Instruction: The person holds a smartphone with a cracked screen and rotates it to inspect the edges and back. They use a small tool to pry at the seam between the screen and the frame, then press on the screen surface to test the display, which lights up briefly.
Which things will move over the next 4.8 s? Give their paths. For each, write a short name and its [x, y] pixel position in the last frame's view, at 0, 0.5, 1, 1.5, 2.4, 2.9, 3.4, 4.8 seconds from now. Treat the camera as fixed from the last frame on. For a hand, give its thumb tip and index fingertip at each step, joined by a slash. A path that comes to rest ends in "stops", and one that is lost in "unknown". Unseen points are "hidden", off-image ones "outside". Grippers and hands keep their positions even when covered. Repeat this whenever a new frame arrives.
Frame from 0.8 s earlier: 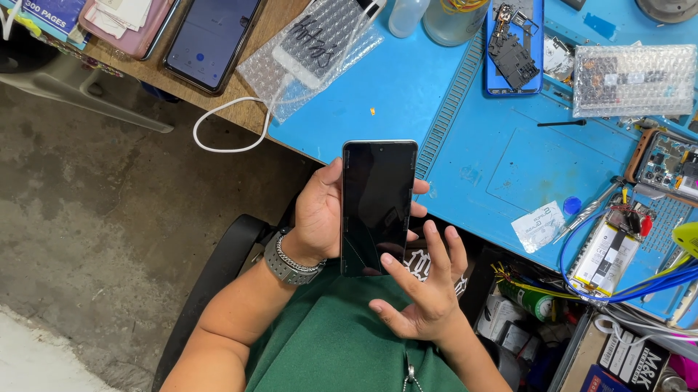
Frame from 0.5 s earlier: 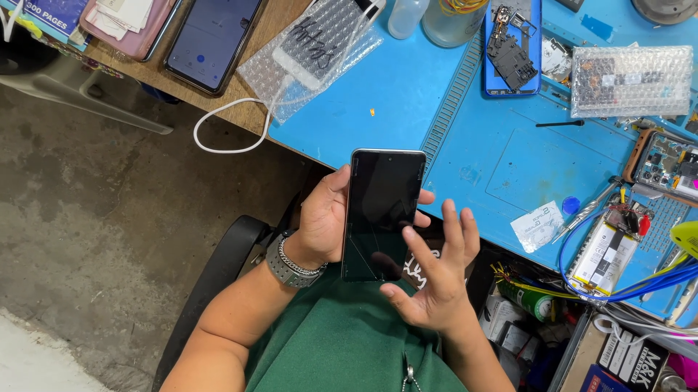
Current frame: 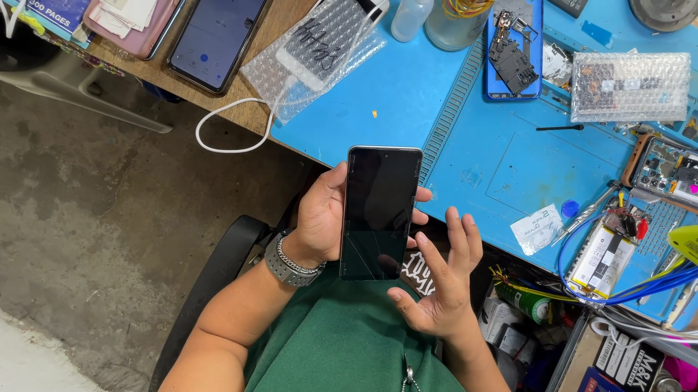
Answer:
cracked smartphone with pale blue back: [380, 213] [374, 207] [371, 206] [383, 211] [443, 270] [440, 278] [424, 277] [573, 255]
left hand: [346, 163]/[415, 170] [338, 156]/[408, 158] [336, 155]/[403, 155] [350, 187]/[409, 179] [405, 218]/[413, 200] [400, 233]/[411, 208] [389, 229]/[394, 211] outside/[543, 169]
right hand: [393, 292]/[419, 238] [388, 299]/[401, 261] [390, 300]/[406, 258] [360, 284]/[428, 220] [485, 325]/[400, 288] [479, 336]/[399, 292] [462, 334]/[386, 290] [561, 367]/[532, 283]

